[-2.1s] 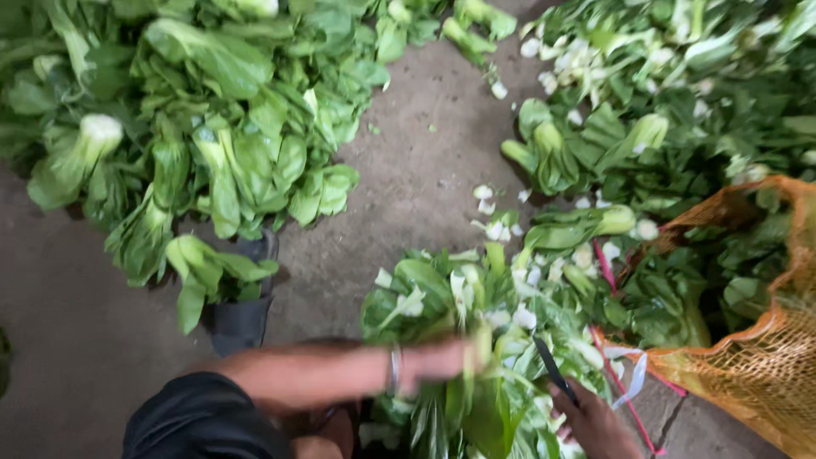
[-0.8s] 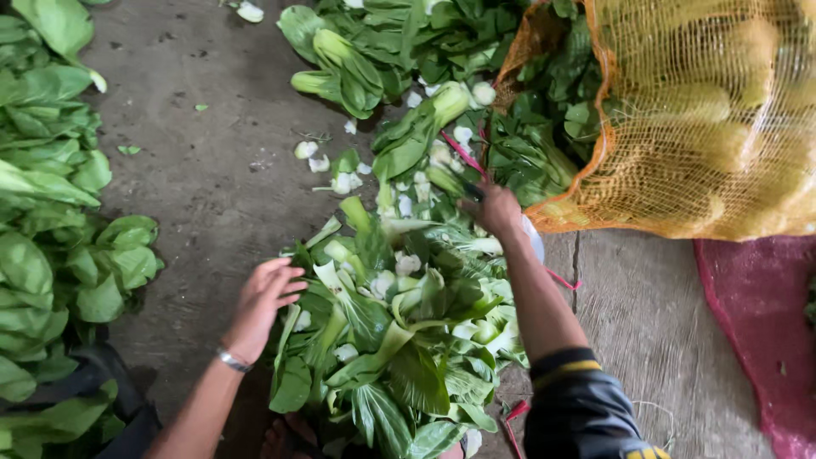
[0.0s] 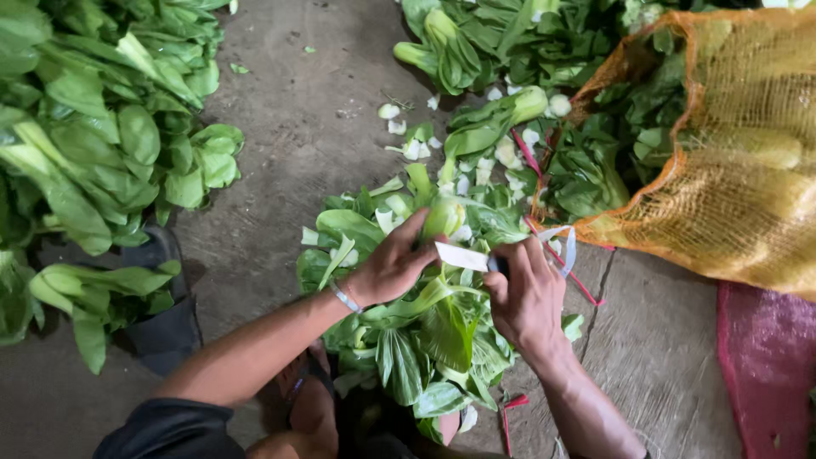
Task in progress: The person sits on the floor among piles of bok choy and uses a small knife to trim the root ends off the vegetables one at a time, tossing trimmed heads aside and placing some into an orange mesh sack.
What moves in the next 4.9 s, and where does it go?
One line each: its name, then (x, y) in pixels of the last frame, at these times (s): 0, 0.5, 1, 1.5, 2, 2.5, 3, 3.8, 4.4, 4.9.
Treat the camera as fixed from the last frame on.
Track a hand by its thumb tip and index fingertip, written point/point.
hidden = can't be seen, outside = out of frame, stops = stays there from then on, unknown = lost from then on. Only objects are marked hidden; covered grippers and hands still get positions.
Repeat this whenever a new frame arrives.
small black-handled knife: (479, 261) (464, 262) (469, 276) (495, 289) (480, 275) (492, 287) (516, 290) (466, 276) (463, 286) (516, 266)
small bok choy: (439, 232) (448, 255) (449, 266) (463, 292) (452, 281) (459, 292) (460, 313) (450, 267) (447, 278) (443, 312)
left hand: (441, 246)/(445, 212) (444, 272)/(452, 253) (436, 281)/(451, 272) (457, 296)/(461, 288) (439, 281)/(447, 263) (441, 271)/(443, 262) (432, 257)/(421, 189) (447, 286)/(455, 249) (446, 296)/(454, 280) (451, 325)/(438, 307)
right hand: (484, 272)/(498, 252) (465, 275)/(488, 258) (479, 280)/(497, 271) (469, 303)/(481, 279) (444, 291)/(462, 278) (456, 313)/(464, 297) (483, 327)/(481, 302) (459, 288)/(489, 262) (458, 300)/(485, 280) (510, 272)/(522, 275)

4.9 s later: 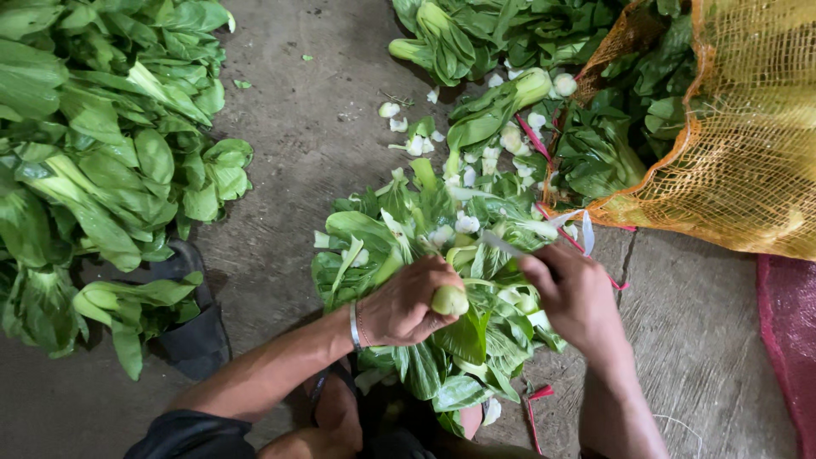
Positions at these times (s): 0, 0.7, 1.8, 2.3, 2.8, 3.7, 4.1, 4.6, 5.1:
small black-handled knife: (523, 255) (534, 239) (569, 180) (568, 223) (510, 279) (450, 259) (450, 268) (455, 276) (453, 275)
small bok choy: (450, 306) (372, 165) hidden hidden hidden hidden hidden hidden hidden
large bok choy: (599, 156) (599, 156) (611, 151) (560, 144) (395, 204) (419, 242) (420, 250) (421, 266) (417, 270)
left hand: (459, 319)/(445, 302) (327, 142)/(351, 140) (270, 199)/(271, 195) (415, 235)/(433, 235) (415, 208)/(411, 162) (454, 272)/(424, 208) (456, 281)/(428, 219) (451, 292)/(428, 230) (448, 293)/(431, 236)
right hand: (516, 262)/(530, 263) (550, 237)/(523, 248) (575, 181)/(576, 161) (572, 172)/(595, 155) (476, 283)/(498, 250) (450, 272)/(472, 252) (450, 279)/(473, 259) (456, 288)/(477, 260) (457, 286)/(475, 261)

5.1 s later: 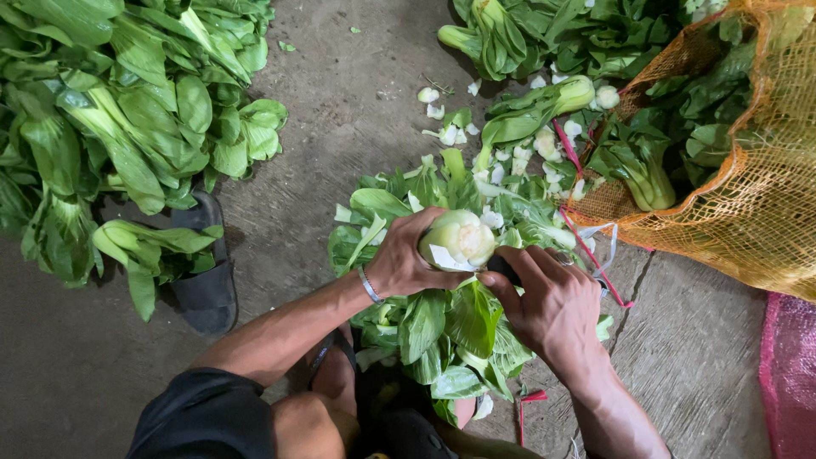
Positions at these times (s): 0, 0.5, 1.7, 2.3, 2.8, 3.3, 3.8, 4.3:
small black-handled knife: (479, 263) (575, 228) (518, 256) (537, 271) (573, 281) (550, 280) (481, 251) (474, 256)
large bok choy: (454, 249) (444, 299) (469, 262) (496, 280) (531, 318) (512, 298) (461, 226) (462, 234)
left hand: (468, 281)/(459, 223) (458, 332)/(464, 266) (471, 281)/(484, 216) (463, 293)/(474, 235) (418, 310)/(412, 307) (450, 329)/(483, 222) (480, 254)/(449, 200) (480, 254)/(457, 204)
right hand: (483, 274)/(502, 253) (583, 235)/(589, 232) (475, 288)/(505, 219) (495, 308)/(501, 240) (544, 342)/(518, 270) (523, 321)/(517, 251) (480, 264)/(503, 249) (468, 267)/(496, 266)

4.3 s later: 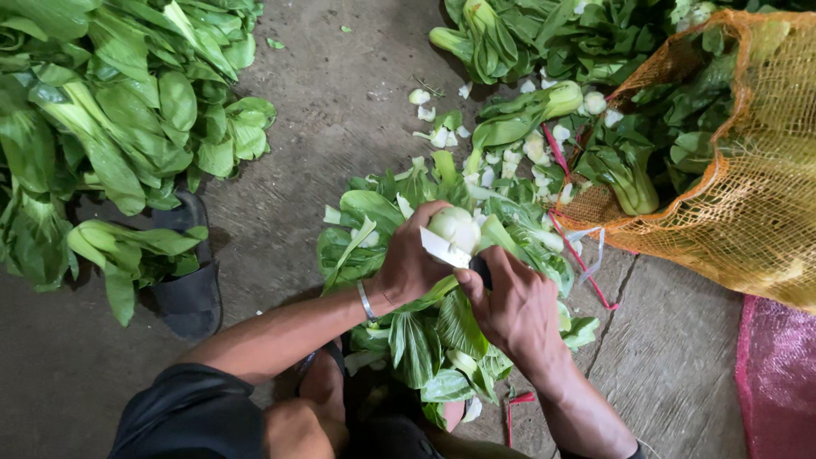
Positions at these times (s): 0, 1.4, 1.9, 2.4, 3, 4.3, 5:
small black-handled knife: (464, 259) (561, 234) (562, 236) (545, 243) (585, 190) (543, 289) (457, 248)
large bok choy: (451, 237) (427, 220) (330, 139) hidden hidden hidden hidden
plump bok choy: (626, 176) (626, 176) (626, 176) (626, 176) (638, 171) (401, 175) (447, 222)
left hand: (469, 256)/(447, 207) (433, 222)/(436, 198) (302, 139)/(280, 107) (283, 157)/(264, 157) (267, 172)/(245, 156) (426, 200)/(403, 134) (461, 261)/(446, 184)
right hand: (458, 270)/(486, 269) (574, 230)/(545, 248) (576, 234)/(546, 249) (526, 244)/(535, 245) (582, 191)/(590, 169) (518, 299)/(521, 280) (466, 261)/(486, 249)

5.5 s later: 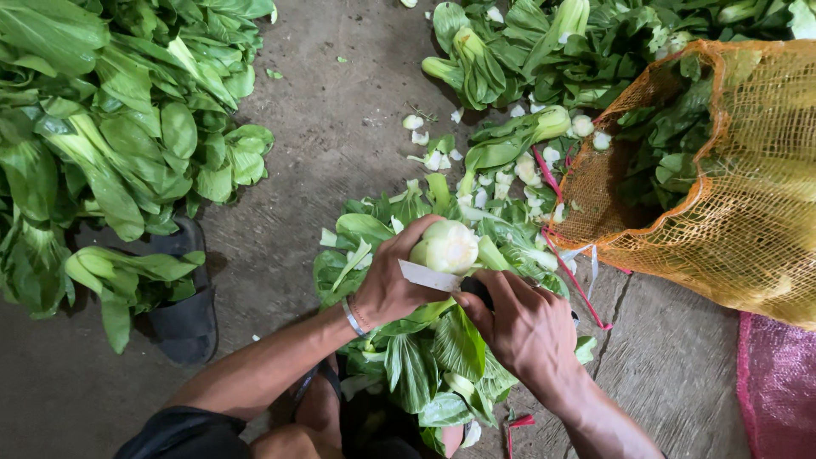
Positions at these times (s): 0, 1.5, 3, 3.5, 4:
small black-handled knife: (453, 283) (501, 273) (568, 279) (488, 281) (475, 277)
plump bok choy: (444, 255) (465, 281) (530, 312) (459, 254) (460, 257)
left hand: (461, 295)/(443, 222) (445, 281)/(446, 223) (448, 301)/(476, 203) (465, 285)/(465, 228) (462, 290)/(461, 236)
right hand: (458, 298)/(480, 280) (462, 309)/(478, 238) (525, 337)/(519, 264) (489, 291)/(503, 264) (473, 286)/(495, 278)

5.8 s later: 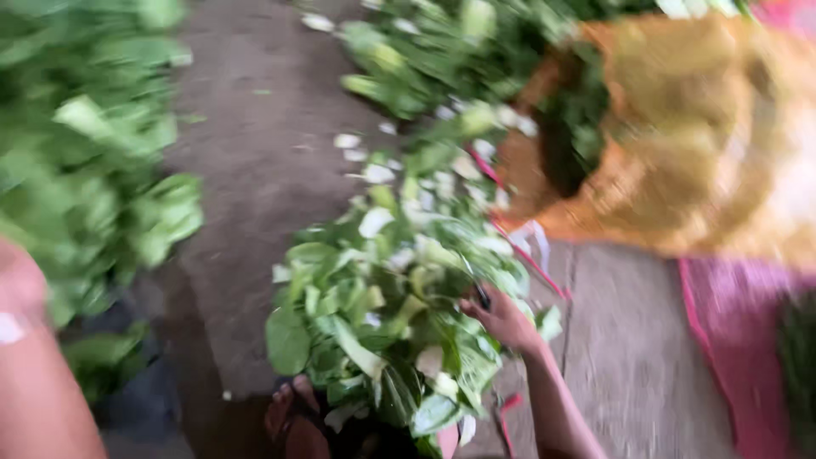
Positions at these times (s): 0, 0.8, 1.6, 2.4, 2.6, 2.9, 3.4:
small black-handled knife: (478, 291) (452, 151) (423, 327) (418, 291) (420, 295) (427, 300) (487, 264)
pale-stemmed bok choy: (449, 140) (458, 122) (367, 270) (377, 283) (380, 287) (381, 302) (381, 330)
left hand: (23, 194)/(38, 185) (202, 252)/(197, 247) (362, 240)/(396, 226) (412, 299)/(388, 229) (413, 303)/(390, 236) (406, 312)/(388, 247) (415, 348)/(406, 270)
right hand: (466, 301)/(468, 302) (429, 150)/(462, 151) (429, 352)/(425, 323) (419, 302)/(438, 284) (421, 307)/(437, 290) (429, 316)/(441, 291) (482, 282)/(486, 252)

